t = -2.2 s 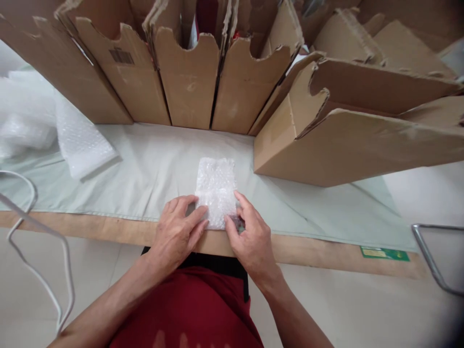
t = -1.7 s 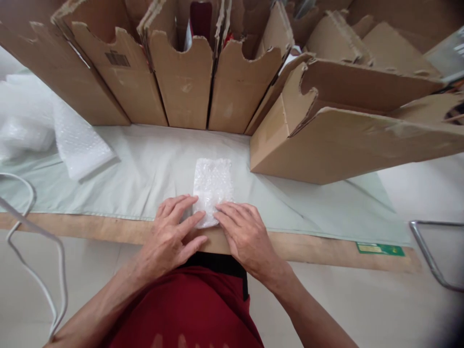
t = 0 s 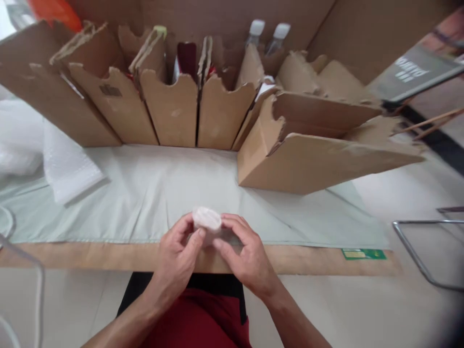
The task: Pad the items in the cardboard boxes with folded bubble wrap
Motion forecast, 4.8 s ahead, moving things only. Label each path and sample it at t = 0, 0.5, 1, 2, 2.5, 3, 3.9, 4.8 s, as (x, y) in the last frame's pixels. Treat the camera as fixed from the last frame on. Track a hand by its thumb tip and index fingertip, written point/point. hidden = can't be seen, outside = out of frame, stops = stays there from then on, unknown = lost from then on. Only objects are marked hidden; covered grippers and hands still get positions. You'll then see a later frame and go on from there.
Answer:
bubble wrap sheet: (207, 221) (280, 238) outside (355, 164) (355, 164) (355, 164) (355, 164) hidden
cardboard box with red snack packets: (319, 147) (319, 147) (324, 162) (316, 158) (304, 179) (331, 169) (274, 196) (412, 158)
left hand: (205, 224)/(209, 216) (270, 230)/(282, 188) (281, 174)/(306, 172) (277, 173)/(253, 133) (249, 201)/(236, 175) (259, 194)/(236, 154) (225, 219)/(214, 197) (249, 233)/(260, 217)
right hand: (217, 239)/(213, 226) (289, 237)/(288, 241) outside (386, 182)/(389, 163) (339, 206)/(316, 193) (377, 203)/(349, 185) (303, 243)/(305, 240) (386, 181)/outside

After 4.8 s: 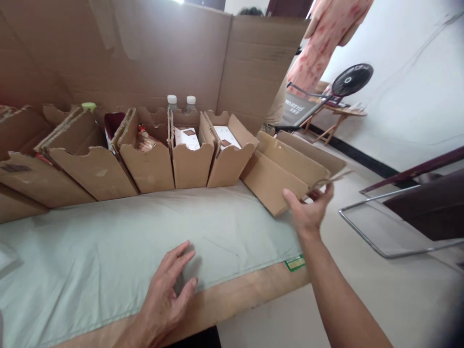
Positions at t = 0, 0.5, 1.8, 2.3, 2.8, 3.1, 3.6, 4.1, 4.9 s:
cardboard box with red snack packets: (291, 172) (266, 153) (251, 143) stops
cardboard box with white carton: (229, 150) (229, 150) hidden (206, 201) (163, 186) stops
bubble wrap sheet: (7, 257) (7, 257) (7, 257) (7, 257) (7, 257) outside (119, 319) (164, 301) (160, 268)
left hand: (188, 274)/(195, 253) (190, 276)/(197, 256) (205, 266)/(196, 227) (151, 247)/(135, 216) (54, 288)/(56, 262) outside outside/(30, 293) (24, 301)/(35, 281) (122, 286)/(127, 258)
right hand: (282, 192)/(324, 179) (248, 180)/(275, 161) unknown

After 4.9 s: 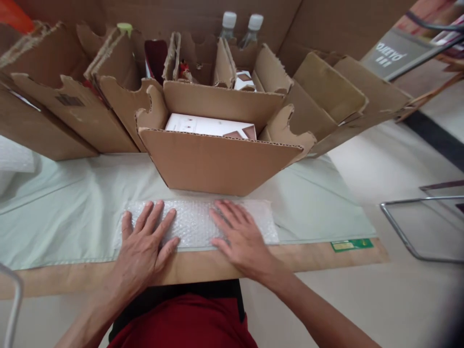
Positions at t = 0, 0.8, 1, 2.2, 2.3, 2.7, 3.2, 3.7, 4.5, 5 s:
bubble wrap sheet: (197, 224) (208, 237) (181, 253) (139, 200) (138, 204) (135, 216) (129, 215) (135, 218) (183, 243) (284, 127)
left hand: (173, 234)/(175, 212) (123, 224)/(123, 222) (104, 198)/(103, 187) (126, 232)/(112, 205) (132, 252)/(119, 223) (124, 254)/(126, 239) (120, 248)/(118, 233) (110, 239)/(108, 226) (151, 264)/(161, 224) (169, 254)/(177, 244)
right hand: (213, 236)/(210, 211) (262, 232)/(263, 224) (234, 275)/(229, 236) (162, 235)/(152, 232) (159, 238)/(150, 237) (151, 233)/(144, 234) (146, 241)/(136, 239) (148, 241)/(138, 231) (200, 252)/(190, 240) (308, 98)/(304, 110)

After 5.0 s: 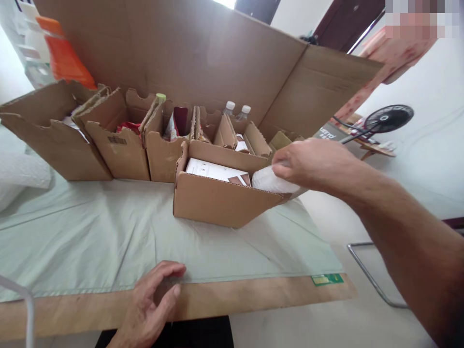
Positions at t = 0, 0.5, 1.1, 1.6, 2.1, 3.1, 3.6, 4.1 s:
cardboard box with white carton: (225, 189) (225, 189) (225, 189) (226, 188) (171, 210) (239, 223) (273, 234) (306, 203)
bubble wrap sheet: (270, 180) (256, 176) (256, 179) (256, 180) (256, 180) (256, 180) (256, 180) hidden
left hand: (175, 282)/(182, 271) (174, 283)/(183, 272) (181, 279)/(186, 270) (194, 195)/(173, 170) (136, 242)/(123, 219) (201, 235)/(190, 210) (215, 240)/(205, 212) (228, 259)/(229, 237)
right hand: (283, 166)/(281, 171) (251, 177)/(251, 178) (257, 180)/(247, 176) (255, 210)/(259, 191) unknown

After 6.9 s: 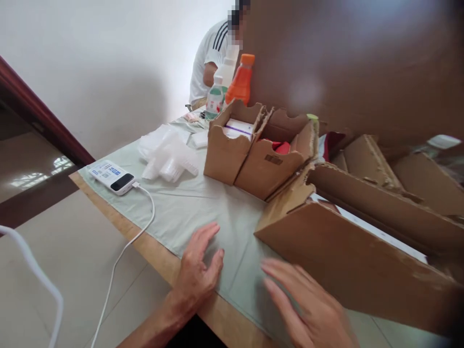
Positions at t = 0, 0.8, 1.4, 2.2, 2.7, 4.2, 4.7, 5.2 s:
bubble wrap sheet: (174, 155) (241, 247) outside outside outside hidden outside outside
left hand: (218, 250)/(222, 229) (207, 245)/(195, 220) (275, 311)/(280, 298) (238, 272)/(225, 252) (269, 323)/(258, 303) outside outside outside
right hand: (254, 263)/(242, 250) (301, 310)/(294, 294) outside outside outside unknown

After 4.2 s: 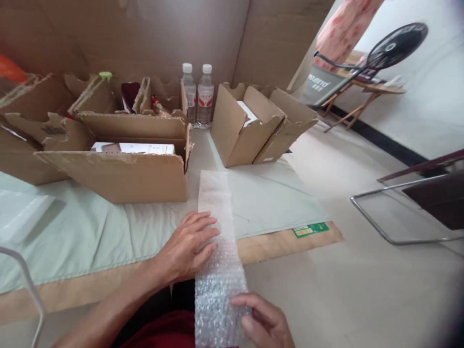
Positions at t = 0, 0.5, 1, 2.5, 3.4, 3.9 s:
bubble wrap sheet: (219, 256) (216, 210) (211, 210) (203, 228) (198, 244) hidden
left hand: (210, 241)/(221, 234) (199, 233)/(203, 208) (205, 250)/(207, 233) (190, 227)/(185, 214) (186, 255)/(192, 230) (149, 230)/(158, 224)

